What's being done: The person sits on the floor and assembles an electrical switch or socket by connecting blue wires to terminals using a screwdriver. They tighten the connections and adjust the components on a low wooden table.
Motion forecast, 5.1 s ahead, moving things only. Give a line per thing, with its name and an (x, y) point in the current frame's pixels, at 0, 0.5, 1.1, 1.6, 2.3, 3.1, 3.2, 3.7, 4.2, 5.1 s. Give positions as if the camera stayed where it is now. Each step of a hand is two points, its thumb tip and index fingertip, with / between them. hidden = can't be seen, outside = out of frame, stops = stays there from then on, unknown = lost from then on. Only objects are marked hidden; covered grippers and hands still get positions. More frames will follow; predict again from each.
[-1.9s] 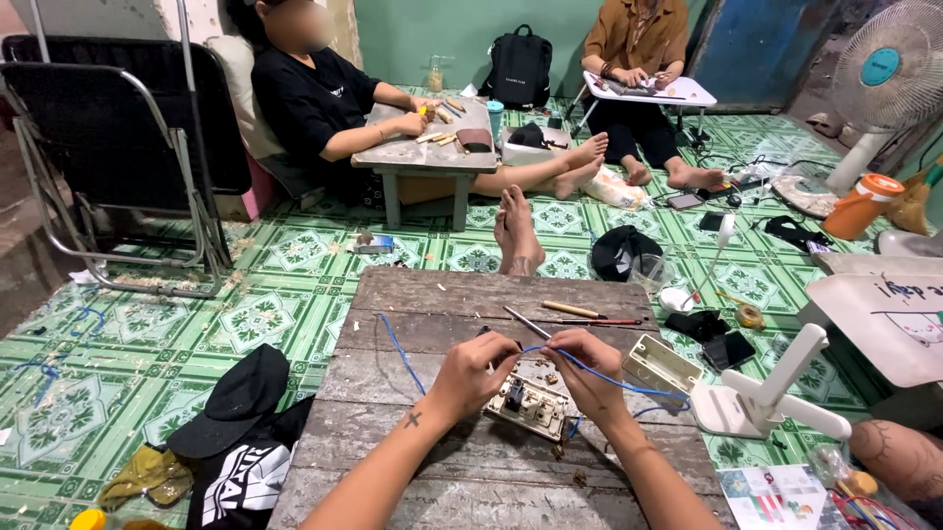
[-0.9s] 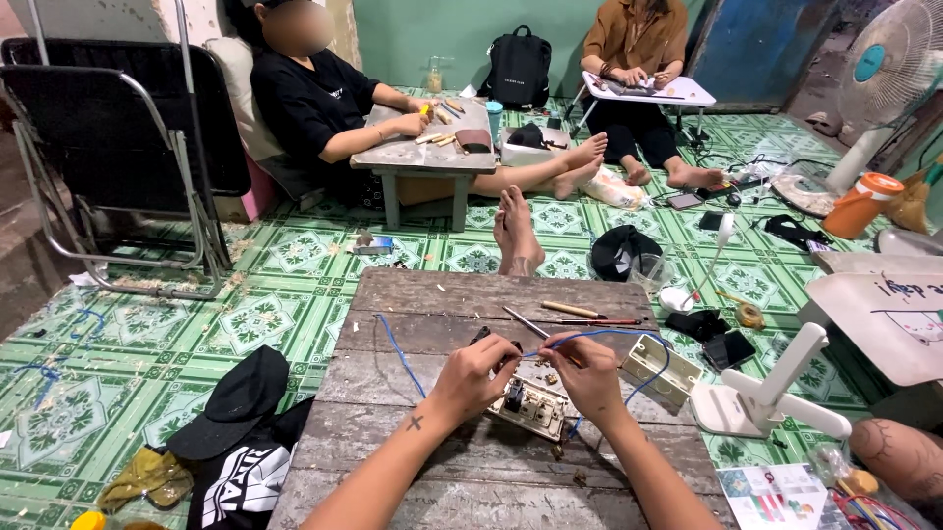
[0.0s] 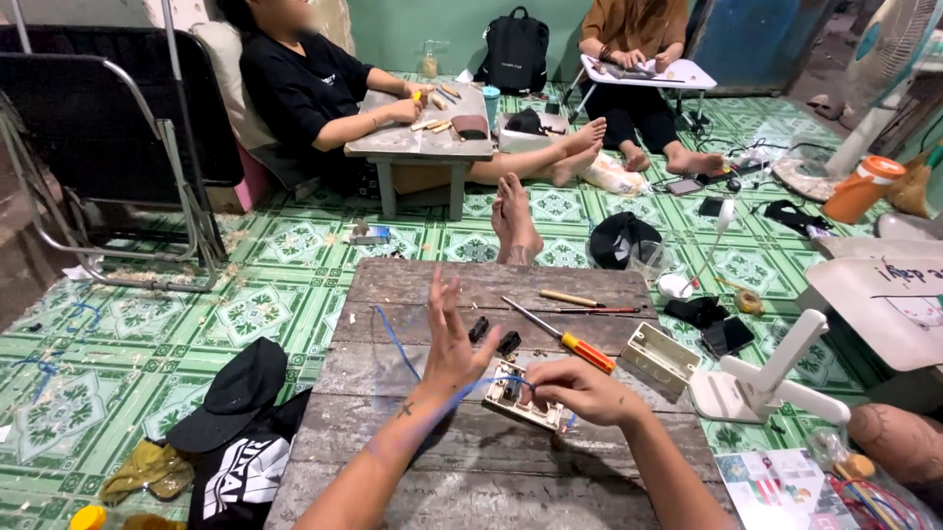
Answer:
blue wire with stripped end: (449, 405) (489, 296) (616, 302) (637, 333) (619, 323) (461, 305) (440, 357) (483, 284) (452, 312) (469, 297)
left hand: (499, 323)/(458, 271) (531, 370)/(515, 302) (534, 360)/(534, 338) (524, 351)/(524, 348) (525, 353)/(525, 349) (508, 329)/(463, 283) (496, 318)/(441, 276) (478, 314)/(488, 323) (466, 300)/(465, 293) (467, 299)/(478, 312)
right hand: (530, 388)/(526, 409) (543, 348)/(533, 342) (547, 339)/(540, 338) (550, 336)/(542, 341) (555, 330)/(553, 331) (544, 348)/(525, 339) (546, 349)/(524, 341) (546, 349)/(527, 337) (552, 347)/(526, 339) (534, 357)/(525, 344)

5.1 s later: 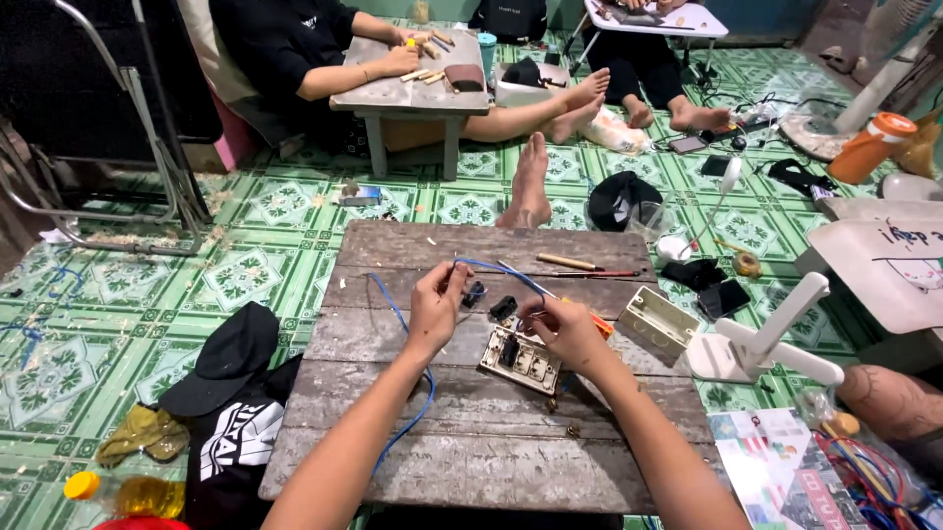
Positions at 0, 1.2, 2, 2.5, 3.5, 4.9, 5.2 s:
blue wire with stripped end: (464, 262) (477, 272) (479, 278) (471, 270) (419, 349) (441, 282) (426, 321)
left hand: (462, 265)/(473, 278) (472, 278)/(480, 293) (478, 285)/(481, 302) (477, 292)/(476, 256) (509, 332)/(521, 316) (511, 319)/(511, 317) (511, 317)/(509, 316)
right hand: (531, 323)/(523, 310) (513, 331)/(502, 324) (512, 339)/(504, 334) (511, 336)/(503, 332) (516, 337)/(508, 331) (510, 345)/(520, 344) (509, 345)/(513, 342)

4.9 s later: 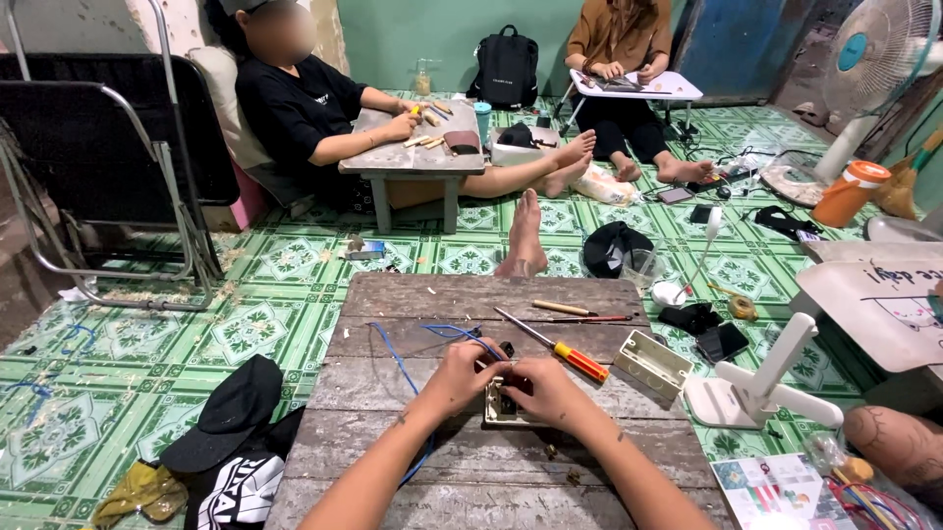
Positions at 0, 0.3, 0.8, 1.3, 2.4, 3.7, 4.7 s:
blue wire with stripped end: (439, 328) (425, 366) (418, 358) (415, 352) (448, 316) (422, 331) (417, 325)
left hand: (506, 362)/(506, 361) (506, 360)/(504, 360) (502, 354)/(489, 377) (504, 357)/(494, 368) (503, 351)/(497, 371) (505, 375)/(511, 362) (503, 374)/(508, 367)
right hand: (507, 388)/(516, 387) (505, 389)/(509, 386) (499, 389)/(504, 386) (504, 383)/(506, 388) (505, 376)/(503, 383) (511, 380)/(514, 383) (590, 334)/(589, 328)

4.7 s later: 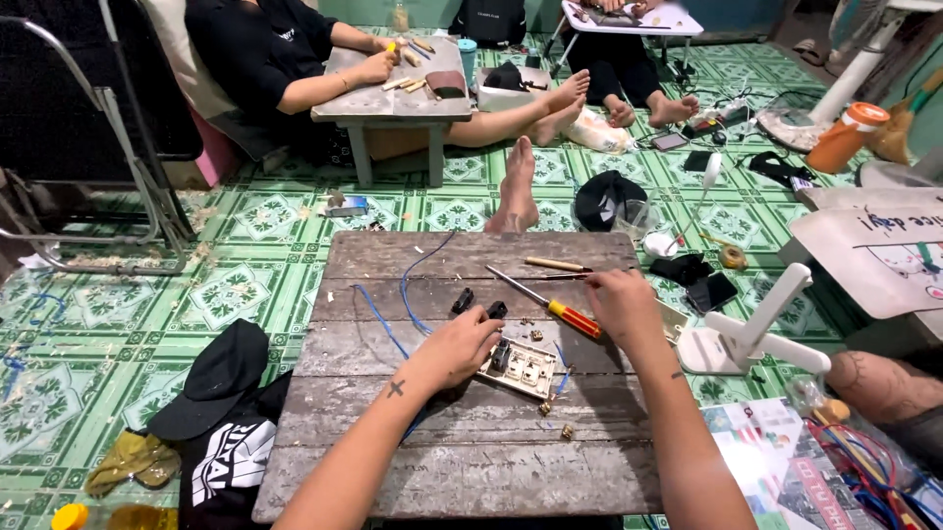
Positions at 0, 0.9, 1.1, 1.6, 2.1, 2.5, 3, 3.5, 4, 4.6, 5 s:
blue wire with stripped end: (405, 289) (406, 291) (406, 290) (407, 288) (406, 288) (404, 291) (402, 294) (396, 288) (391, 310) stops
cream switch and socket faceplate: (517, 367) (517, 370) (517, 370) (518, 369) (520, 367) (517, 367) (517, 372) (521, 357) (526, 341) (529, 329) (528, 327)
left hand: (497, 336)/(501, 328) (498, 342)/(505, 339) (500, 348)/(503, 340) (503, 347)/(503, 343) (501, 346)/(502, 341) (501, 347)/(504, 340) (506, 352)/(504, 346) (504, 336)/(507, 334) (507, 322)/(515, 317) (499, 318)/(500, 317) (501, 316)/(498, 314)
right hand: (585, 291)/(584, 286) (533, 325)/(534, 321) (537, 317)/(540, 313) (543, 323)/(541, 315) (539, 321)/(537, 313) (518, 330)/(511, 327) (520, 335)/(513, 330) (519, 336)/(517, 327) (527, 322)/(523, 317) (527, 316)/(525, 314) (528, 315)/(528, 314)

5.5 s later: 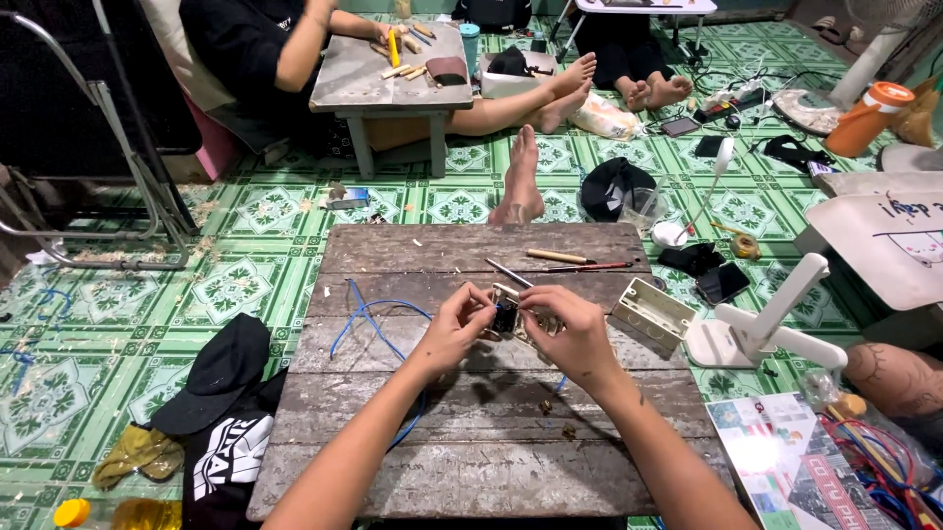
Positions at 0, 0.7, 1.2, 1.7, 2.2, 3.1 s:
cream switch and socket faceplate: (523, 317) (522, 318) (520, 314) (519, 312) (519, 313) (516, 350)
right hand: (520, 312)/(519, 312) (518, 315)/(513, 315) (515, 313)/(514, 312) (513, 313)/(512, 311) (518, 311)/(518, 310) (549, 295)/(542, 290)

